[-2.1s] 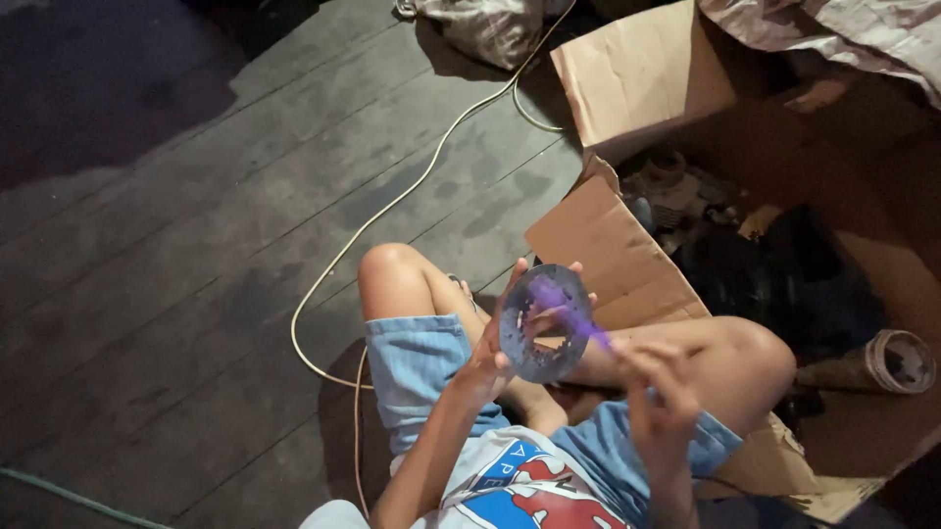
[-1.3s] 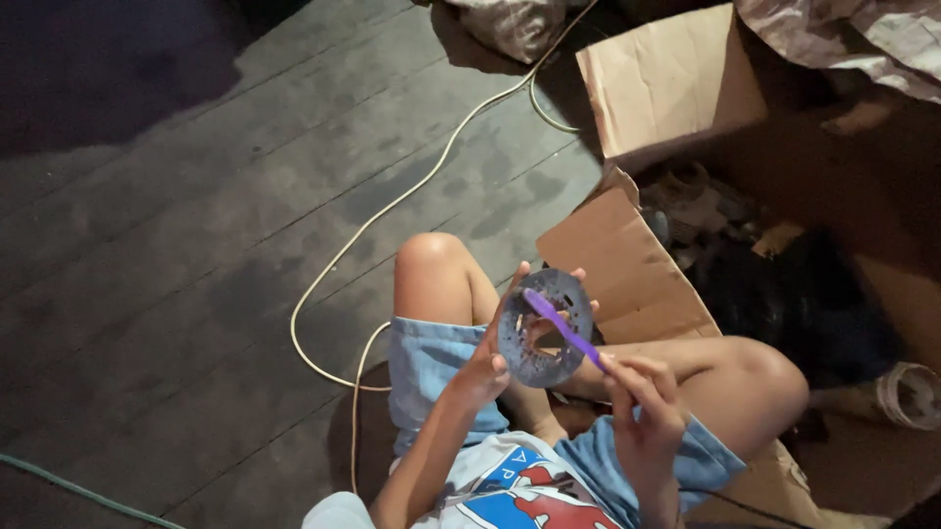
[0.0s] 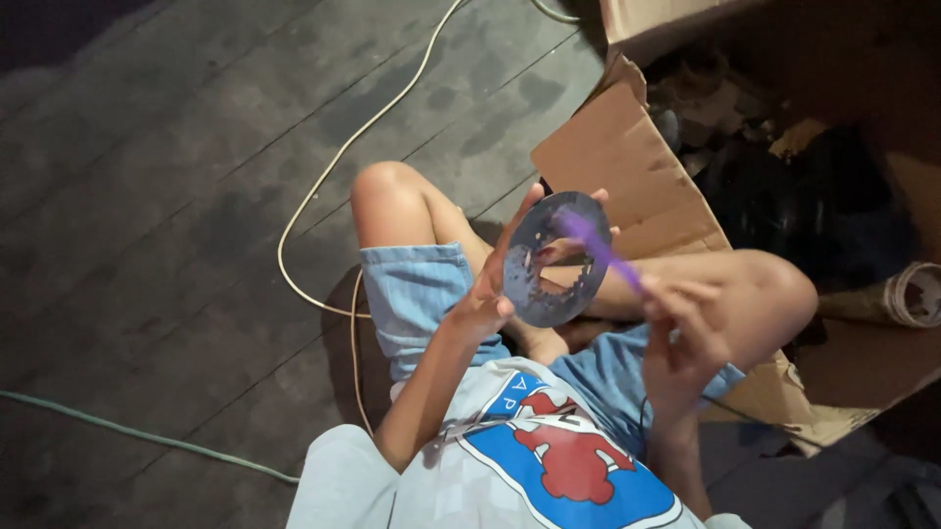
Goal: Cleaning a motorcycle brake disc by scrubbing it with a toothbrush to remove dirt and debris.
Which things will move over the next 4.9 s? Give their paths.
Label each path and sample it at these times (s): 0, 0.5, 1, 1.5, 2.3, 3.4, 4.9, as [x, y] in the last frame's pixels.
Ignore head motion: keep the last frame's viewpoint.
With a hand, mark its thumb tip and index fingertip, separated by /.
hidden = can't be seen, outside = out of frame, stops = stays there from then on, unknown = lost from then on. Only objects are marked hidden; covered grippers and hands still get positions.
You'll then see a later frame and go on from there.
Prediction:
gray metal brake disc: [557, 259] [555, 268] [550, 262] [541, 263] [551, 270] [549, 276] [542, 264]
purple toothbrush: [615, 263] [572, 311] [625, 258] [583, 282] [587, 295] [572, 305] [594, 282]
left hand: [510, 319]/[540, 193] [497, 320]/[544, 186] [498, 306]/[537, 196] [494, 315]/[520, 200] [504, 317]/[541, 206] [483, 349]/[537, 200] [493, 307]/[526, 194]
right hand: [651, 306]/[657, 292] [613, 319]/[597, 318] [664, 297]/[659, 284] [634, 314]/[626, 298] [625, 322]/[626, 308] [623, 325]/[606, 316] [645, 318]/[636, 301]

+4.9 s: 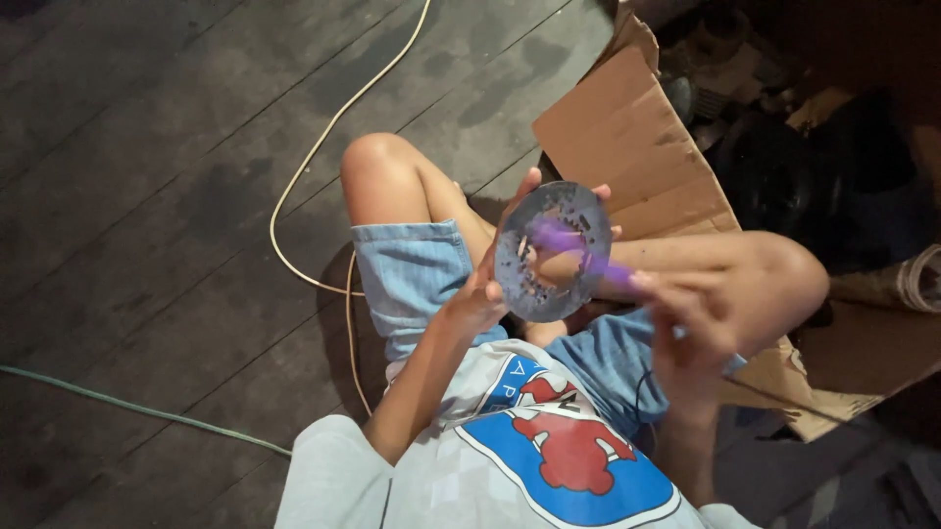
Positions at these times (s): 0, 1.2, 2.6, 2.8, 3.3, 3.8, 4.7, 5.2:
gray metal brake disc: [553, 251] [565, 259] [558, 257] [547, 251] [547, 249] [564, 258] [556, 258] [570, 264]
purple toothbrush: [606, 267] [619, 259] [609, 246] [605, 252] [574, 284] [629, 242] [577, 286] [632, 230]
left hand: [499, 298]/[536, 173] [511, 299]/[545, 182] [512, 303]/[543, 183] [498, 288]/[532, 172] [506, 286]/[528, 174] [521, 295]/[553, 185] [517, 299]/[545, 186] [537, 313]/[568, 197]
right hand: [658, 305]/[650, 288] [658, 300]/[659, 274] [651, 297]/[644, 271] [642, 295]/[637, 271] [614, 305]/[601, 291] [660, 290]/[655, 255] [610, 306]/[598, 289] [641, 289]/[648, 250]

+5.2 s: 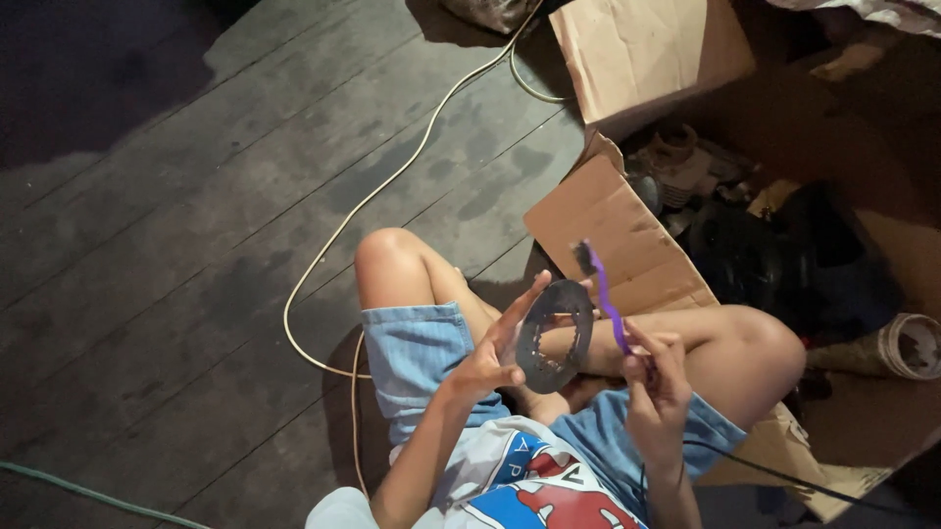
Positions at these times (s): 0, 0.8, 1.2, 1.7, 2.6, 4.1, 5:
gray metal brake disc: [554, 336] [535, 322] [540, 327] [531, 322] [541, 326] [525, 319] [517, 325]
purple toothbrush: [610, 309] [563, 343] [553, 366] [586, 334] [596, 326] [558, 346] [539, 369]
left hand: [528, 380]/[549, 280] [506, 362]/[519, 261] [509, 374]/[527, 265] [503, 367]/[516, 263] [506, 366]/[525, 267] [484, 355]/[502, 254] [471, 367]/[492, 262]
right hand: [625, 362]/[626, 326] [600, 382]/[583, 350] [578, 391]/[569, 371] [601, 372]/[603, 349] [610, 359]/[615, 337] [584, 379]/[581, 355] [564, 396]/[558, 376]

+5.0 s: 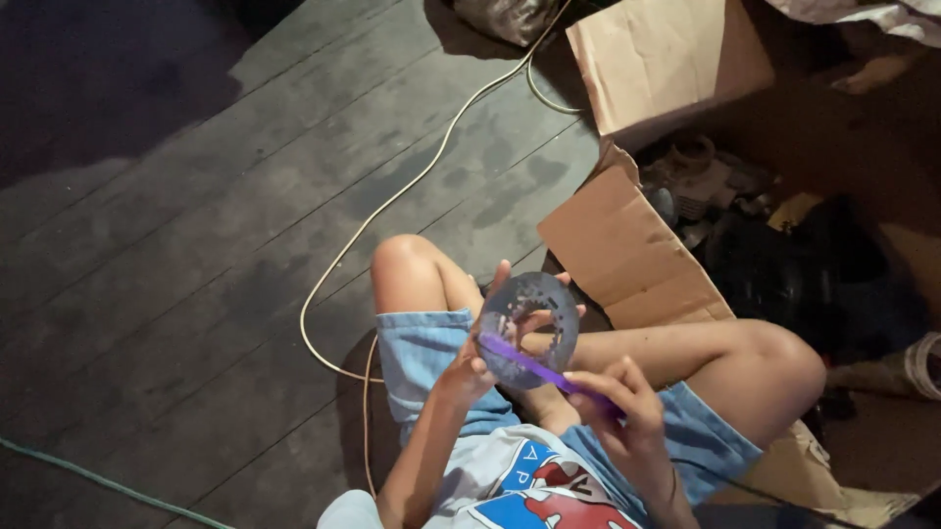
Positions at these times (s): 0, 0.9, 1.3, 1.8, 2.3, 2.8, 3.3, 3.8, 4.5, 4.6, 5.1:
purple toothbrush: [548, 375] [546, 379] [566, 351] [559, 376] [591, 339] [569, 349] [569, 355] [577, 344] [545, 375] [568, 355] [573, 347]
left hand: [481, 369]/[504, 266] [483, 361]/[507, 264] [482, 357]/[506, 258] [490, 358]/[517, 264] [482, 353]/[516, 266] [488, 356]/[519, 265] [490, 359]/[522, 264] [497, 366]/[529, 274] [494, 351]/[525, 263] [497, 354]/[525, 262] [499, 365]/[527, 264]
right hand: [573, 403]/[567, 382] [576, 411]/[565, 385] [585, 379]/[583, 357] [583, 403]/[576, 380] [607, 373]/[609, 352] [579, 385]/[584, 360] [584, 386]/[587, 363] [586, 383]/[590, 359] [566, 402]/[562, 380] [583, 384]/[585, 360] [585, 382]/[586, 357]

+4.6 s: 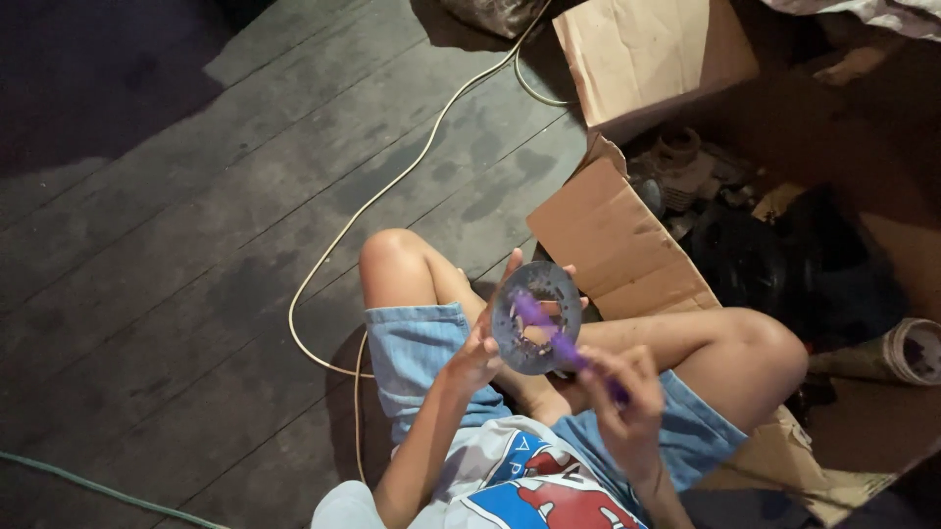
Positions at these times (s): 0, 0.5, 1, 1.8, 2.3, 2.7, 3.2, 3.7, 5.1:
gray metal brake disc: [537, 317] [543, 321] [543, 318] [547, 322] [558, 335] [587, 389] [601, 434] [581, 444] [546, 269]
purple toothbrush: [566, 347] [570, 338] [572, 335] [586, 339] [602, 335] [618, 378] [606, 458] [612, 445] [557, 320]
left hand: [496, 348]/[521, 255] [499, 358]/[524, 256] [503, 356]/[525, 252] [516, 363]/[534, 257] [527, 377]/[553, 268] [555, 435]/[581, 314] [561, 488]/[592, 357] [538, 499]/[579, 357] [489, 291]/[547, 217]
right hand: [582, 375]/[583, 351] [583, 373]/[584, 348] [586, 368]/[586, 343] [615, 358]/[606, 340] [621, 363]/[617, 347] [629, 403]/[645, 401] [637, 476]/[648, 475] [638, 459]/[652, 459] [591, 357]/[583, 330]

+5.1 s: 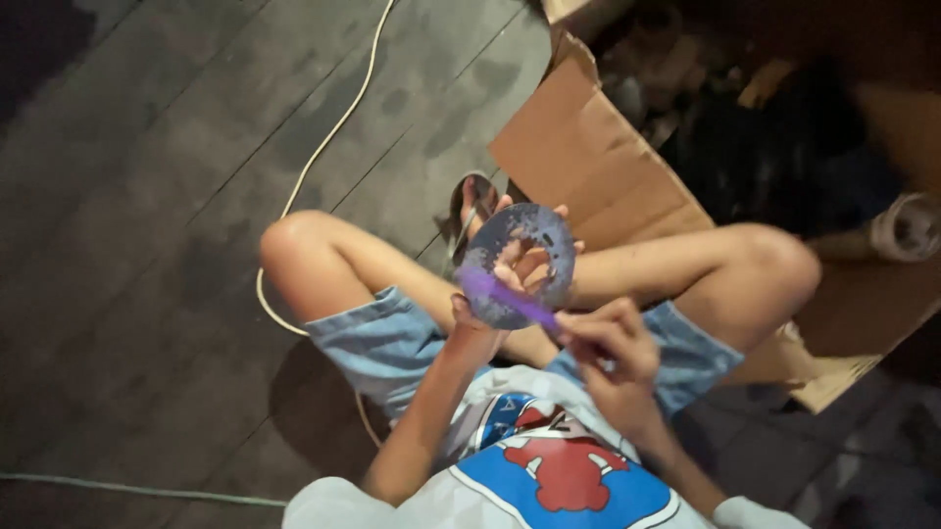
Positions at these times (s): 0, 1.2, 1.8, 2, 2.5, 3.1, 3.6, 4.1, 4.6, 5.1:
gray metal brake disc: [519, 266] [512, 286] [500, 290] [492, 284] [482, 278] [486, 276] [491, 289] [495, 284] [540, 273] [539, 265]
purple toothbrush: [535, 313] [553, 297] [544, 294] [524, 315] [518, 309] [538, 291] [565, 280] [555, 306] [573, 302] [589, 305]
left hand: [459, 302]/[517, 204] [458, 329]/[491, 206] [435, 336]/[479, 218] [421, 337]/[472, 222] [412, 319]/[459, 214] [426, 309]/[464, 216] [422, 339]/[458, 224] [431, 321]/[489, 237] [479, 303]/[535, 220] [474, 250]/[526, 212]
right hand: [572, 346]/[561, 323] [574, 330]/[579, 318] [566, 323]/[570, 310] [554, 339]/[552, 324] [545, 331]/[542, 321] [558, 318]/[560, 307] [578, 317]/[584, 300] [570, 334]/[572, 317] [595, 335]/[597, 315] [615, 342]/[617, 320]

